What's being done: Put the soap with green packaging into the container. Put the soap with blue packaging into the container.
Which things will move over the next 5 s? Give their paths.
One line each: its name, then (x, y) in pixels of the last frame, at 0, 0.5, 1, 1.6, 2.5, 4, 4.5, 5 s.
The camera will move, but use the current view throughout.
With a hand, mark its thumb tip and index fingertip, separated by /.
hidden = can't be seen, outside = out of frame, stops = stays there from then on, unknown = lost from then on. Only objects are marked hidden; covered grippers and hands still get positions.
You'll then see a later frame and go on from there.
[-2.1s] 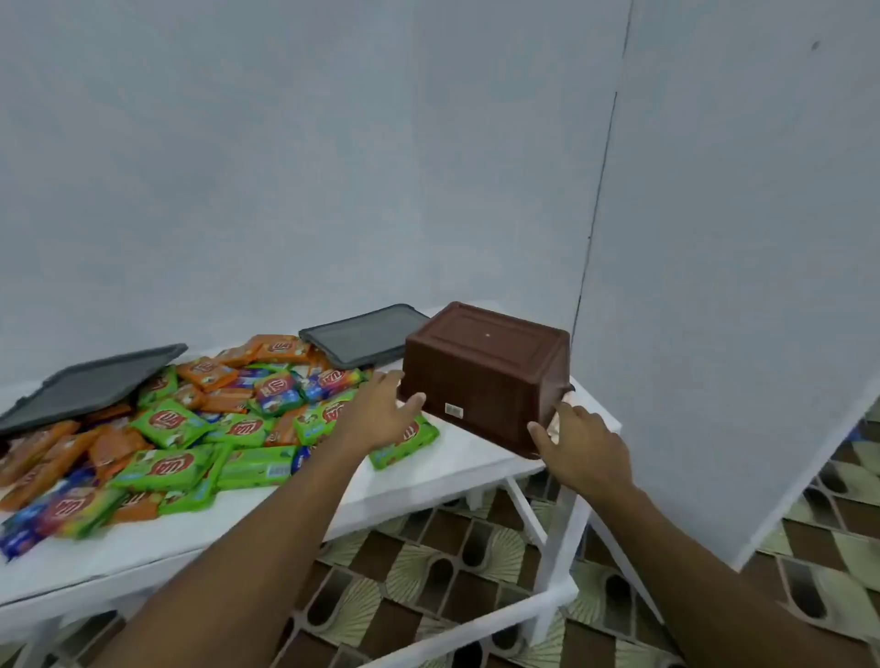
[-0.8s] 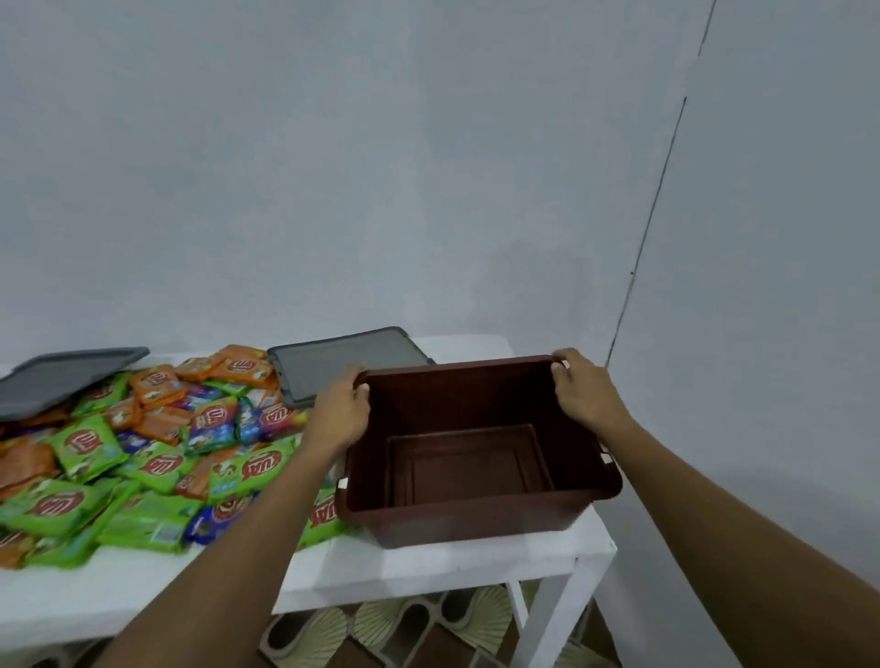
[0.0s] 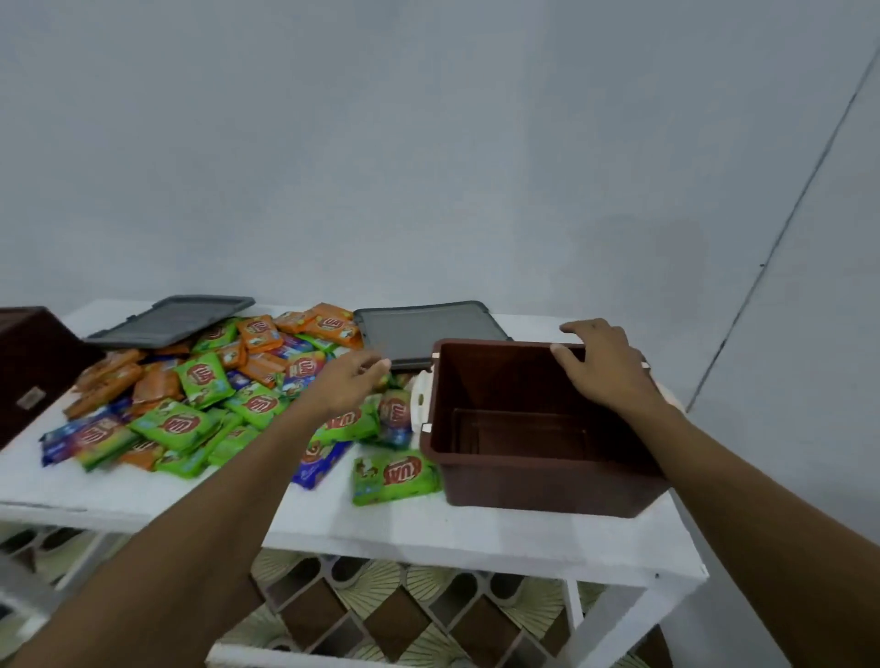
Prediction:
green soap packet: (346, 420) (307, 415) (259, 426) (282, 359) (484, 432) hidden (498, 423) (498, 423)
green soap packet: (395, 477) (395, 477) (389, 479) (394, 362) (569, 435) (551, 417) stops
green soap packet: (236, 443) (236, 443) (236, 443) (236, 443) (236, 443) (236, 443) (243, 447) (253, 385)
blue soap packet: (318, 461) (318, 461) (318, 461) (318, 461) (318, 461) (318, 461) (310, 461) (353, 384)
left hand: (388, 362)/(387, 364) (316, 406)/(315, 392) (270, 420)/(281, 407) (298, 346)/(317, 346) (499, 419)/(505, 405) (252, 448)/(269, 434) (245, 457)/(272, 426) (273, 361)/(291, 348)
right hand: (554, 345)/(561, 327) (377, 382)/(376, 377) (370, 488)/(367, 457) (374, 345)/(370, 349) (558, 425)/(543, 409) (313, 409)/(322, 405) (304, 453)/(318, 428) (353, 378)/(356, 364)

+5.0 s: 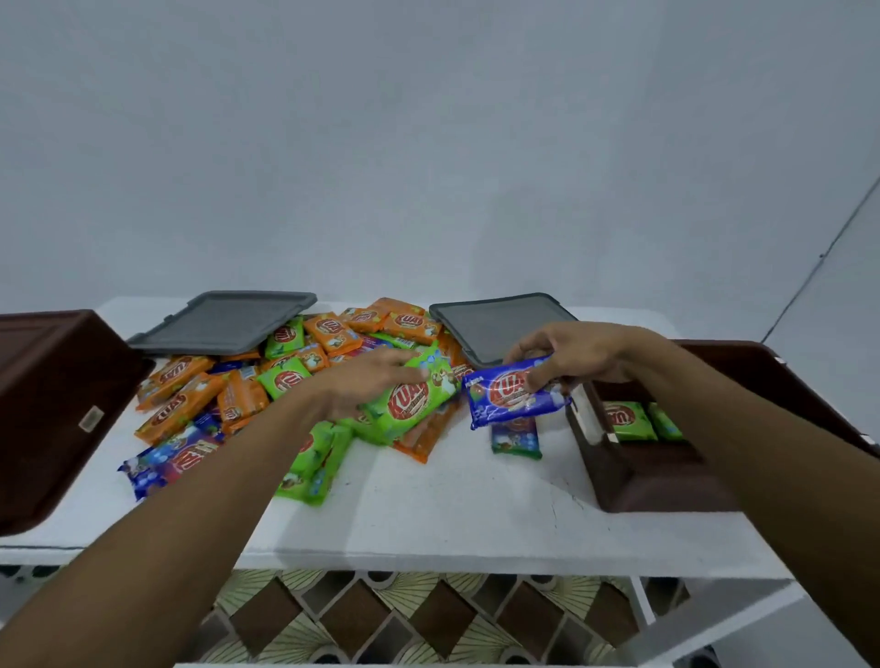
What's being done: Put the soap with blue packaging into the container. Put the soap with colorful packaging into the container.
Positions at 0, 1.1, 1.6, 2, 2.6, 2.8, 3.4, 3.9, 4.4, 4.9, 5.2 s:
green soap packet: (408, 397) (642, 463) stops
blue soap packet: (513, 391) (727, 464) stops
rainbow-colored soap packet: (405, 375) (405, 375) (405, 375) (405, 375) (405, 375) (407, 377) (381, 346) (546, 320) (639, 410) (623, 420) (629, 419)
rainbow-colored soap packet: (463, 381) (463, 381) (463, 381) (463, 381) (463, 381) (459, 377) (452, 378) (646, 340) (703, 418) (703, 427) (709, 425)
left hand: (436, 370)/(431, 353) (656, 455)/(650, 449) (648, 437)/(644, 443) (632, 357)/(629, 354) (404, 368)/(399, 367) (412, 383)/(394, 346) (391, 324)/(386, 318) (569, 287)/(565, 290) (667, 399)/(663, 392) (643, 393)/(638, 386) (645, 441)/(642, 413)
right hand: (520, 385)/(509, 369) (722, 463)/(695, 454) (706, 439)/(694, 444) (673, 375)/(662, 381) (468, 370)/(464, 373) (455, 383)/(442, 370) (451, 365)/(452, 358) (637, 314)/(624, 326) (688, 403)/(666, 396) (691, 404)/(693, 395) (710, 446)/(703, 416)

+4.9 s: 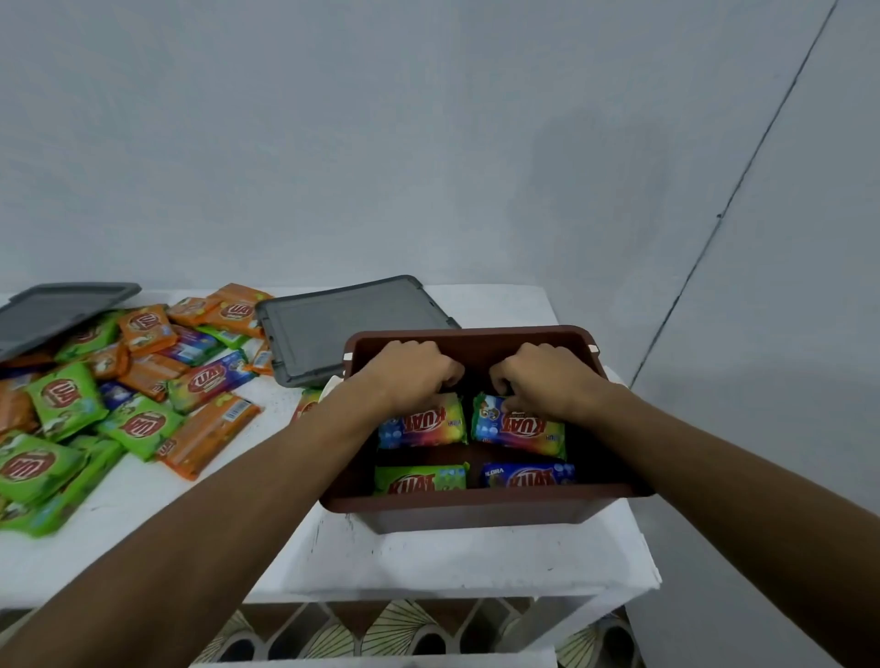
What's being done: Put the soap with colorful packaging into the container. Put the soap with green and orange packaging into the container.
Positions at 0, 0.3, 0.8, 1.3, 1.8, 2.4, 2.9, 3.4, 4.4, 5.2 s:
green soap packet: (140, 426) (140, 426) (140, 426) (140, 426) (145, 432) (133, 376) (293, 345) (424, 463) (418, 475) (418, 475)
orange soap packet: (208, 434) (208, 434) (208, 434) (208, 434) (207, 451) (204, 388) (439, 376) (526, 457) (531, 469) (531, 469)
left hand: (448, 391)/(442, 384) (440, 447)/(437, 415) (422, 397)/(422, 382) (159, 435)/(161, 424) (136, 462)/(176, 401) (128, 336)/(159, 344) (306, 316)/(321, 315) (450, 453)/(451, 442) (400, 389)/(412, 386) (195, 408)/(198, 384)
right hand: (501, 402)/(504, 392) (508, 451)/(510, 415) (467, 386)/(469, 385) (231, 374)/(241, 369) (205, 463)/(200, 422) (178, 373)/(196, 379) (409, 350)/(405, 351) (510, 458)/(492, 439) (467, 397)/(457, 401) (236, 443)/(272, 423)

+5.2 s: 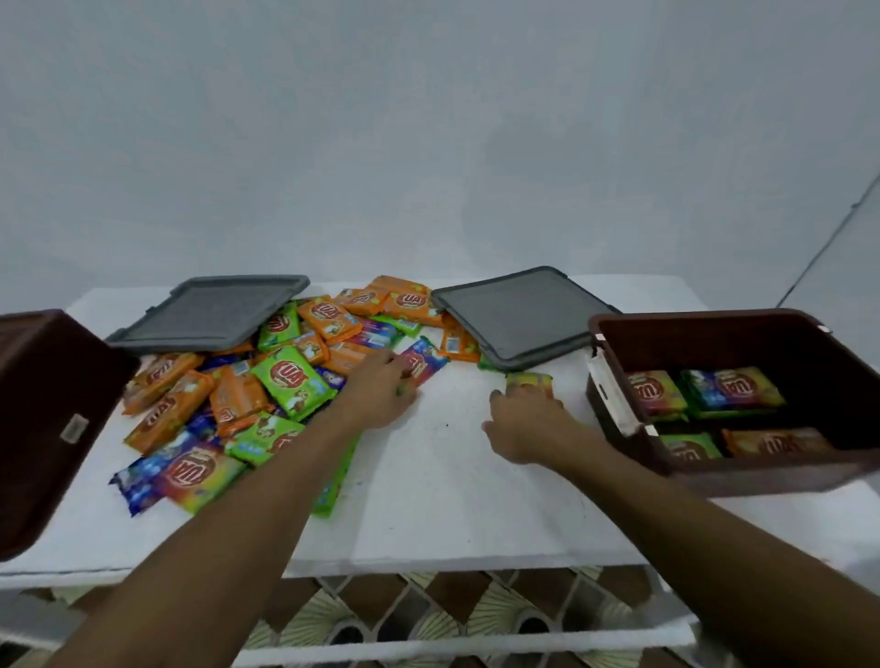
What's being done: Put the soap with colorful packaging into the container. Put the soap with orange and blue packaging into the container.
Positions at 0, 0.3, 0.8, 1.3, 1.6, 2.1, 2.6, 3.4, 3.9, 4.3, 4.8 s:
gray plastic lid: (524, 314) (524, 314) (524, 314) (524, 314) (524, 314) (524, 314) (524, 314) (555, 298) (613, 311) (629, 315) (642, 306)
rainbow-colored soap packet: (417, 365) (419, 403) (400, 397) (482, 349) (631, 335) (647, 389) stops
rainbow-colored soap packet: (529, 390) (505, 402) (493, 418) (600, 340) (757, 352) (739, 384) (730, 387) stops
left hand: (418, 390)/(407, 368) (414, 430)/(415, 377) (407, 381)/(404, 374) (503, 321)/(500, 323) (658, 313)/(651, 309) (675, 378)/(673, 359) (663, 402)/(653, 365) (491, 297)/(474, 279) (546, 283)/(536, 250) (478, 285)/(475, 275) (421, 306)/(426, 288)
right hand: (483, 421)/(496, 403) (491, 410)/(500, 377) (470, 414)/(484, 389) (586, 331)/(579, 325) (744, 345)/(741, 329) (739, 378)/(709, 357) (729, 386)/(707, 363) (565, 282)/(555, 281) (563, 273)/(558, 257) (569, 293)/(562, 276) (493, 319)/(505, 312)

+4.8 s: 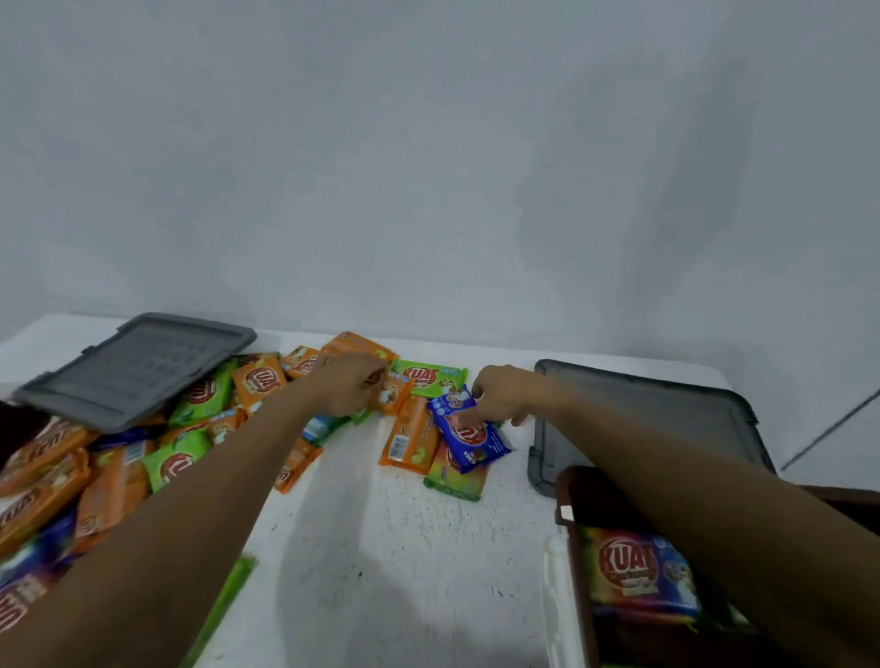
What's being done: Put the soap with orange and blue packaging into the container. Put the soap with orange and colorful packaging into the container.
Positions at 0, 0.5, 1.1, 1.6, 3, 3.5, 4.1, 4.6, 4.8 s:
orange soap packet: (378, 394) (357, 379) (622, 535) outside outside stops
blue soap packet: (467, 428) (458, 386) (864, 660) outside outside stops
orange soap packet: (410, 434) (410, 434) (410, 434) (410, 434) (410, 434) (418, 433) (428, 437) (443, 400) (529, 423)
rainbow-colored soap packet: (457, 471) (457, 471) (457, 471) (457, 471) (457, 471) (458, 459) (461, 456) (553, 440) (700, 518)
left hand: (373, 386)/(387, 359) (365, 371)/(374, 354) (655, 507)/(641, 475) outside/(685, 659) (524, 494)/(533, 494) (417, 447)/(403, 423) (424, 461)/(413, 434) (461, 419)/(464, 406) (574, 478)/(549, 423)
right hand: (454, 419)/(478, 402) (449, 382)/(462, 359) (805, 604)/(776, 568) outside/(769, 655) (704, 516)/(683, 523) (476, 448)/(476, 425) (461, 465)/(472, 421) (564, 439)/(550, 408) (721, 537)/(706, 496)

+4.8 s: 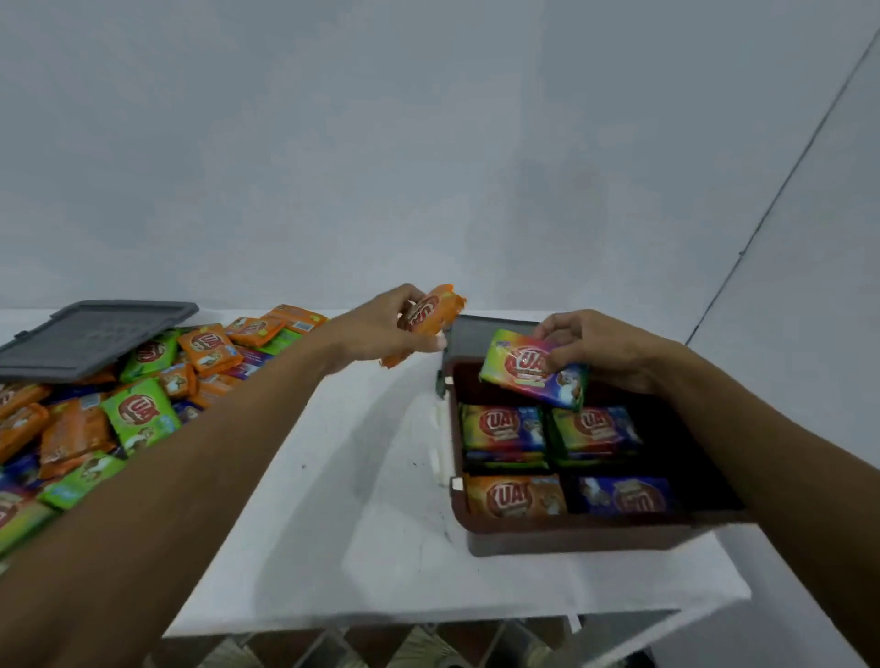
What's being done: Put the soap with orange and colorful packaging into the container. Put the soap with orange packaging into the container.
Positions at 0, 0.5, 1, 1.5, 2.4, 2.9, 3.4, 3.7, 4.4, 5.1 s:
orange soap packet: (424, 324) (529, 404) (516, 419) (508, 418) (457, 430) (475, 431) stops
rainbow-colored soap packet: (533, 368) (595, 410) (595, 420) (590, 420) (556, 431) (543, 429) stops
orange soap packet: (210, 348) (210, 348) (210, 348) (210, 348) (210, 348) (210, 348) (217, 344) (220, 346) (292, 332) (475, 489)
orange soap packet: (254, 331) (254, 331) (254, 331) (254, 331) (254, 331) (254, 331) (255, 329) (259, 332) (380, 331) (591, 485)
left hand: (447, 341)/(433, 316) (544, 445)/(543, 376) (534, 446)/(526, 404) (516, 446)/(514, 401) (486, 433)/(476, 397) (279, 381)/(274, 377) (228, 343)/(191, 329) (231, 346)/(182, 311) (288, 332)/(296, 319) (500, 480)/(493, 473)
right hand: (544, 374)/(535, 352) (615, 408)/(592, 385) (599, 441)/(584, 406) (598, 434)/(584, 402) (542, 422)/(527, 412) (386, 338)/(380, 344) (267, 319)/(274, 316) (246, 334)/(267, 322) (382, 330)/(363, 325) (569, 481)/(570, 482)

